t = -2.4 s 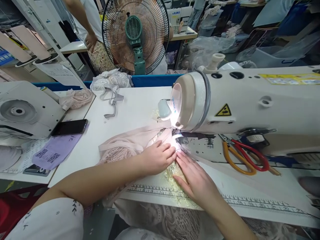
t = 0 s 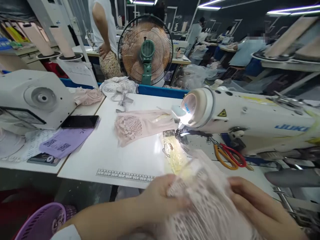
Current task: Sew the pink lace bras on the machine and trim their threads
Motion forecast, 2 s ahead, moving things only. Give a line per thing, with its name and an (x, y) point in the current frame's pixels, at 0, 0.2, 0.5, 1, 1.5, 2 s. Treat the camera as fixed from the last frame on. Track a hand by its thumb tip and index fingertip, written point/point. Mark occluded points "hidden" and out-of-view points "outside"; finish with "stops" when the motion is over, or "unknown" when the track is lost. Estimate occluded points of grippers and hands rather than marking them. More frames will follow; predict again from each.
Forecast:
pink lace bra: (205, 203) (166, 180) (142, 148) (168, 147) (141, 149) (139, 147)
left hand: (195, 204)/(191, 193) (147, 140)/(150, 140) (120, 121)/(125, 121) (127, 112)/(140, 112) (124, 121)/(122, 117) (176, 156)/(174, 150)

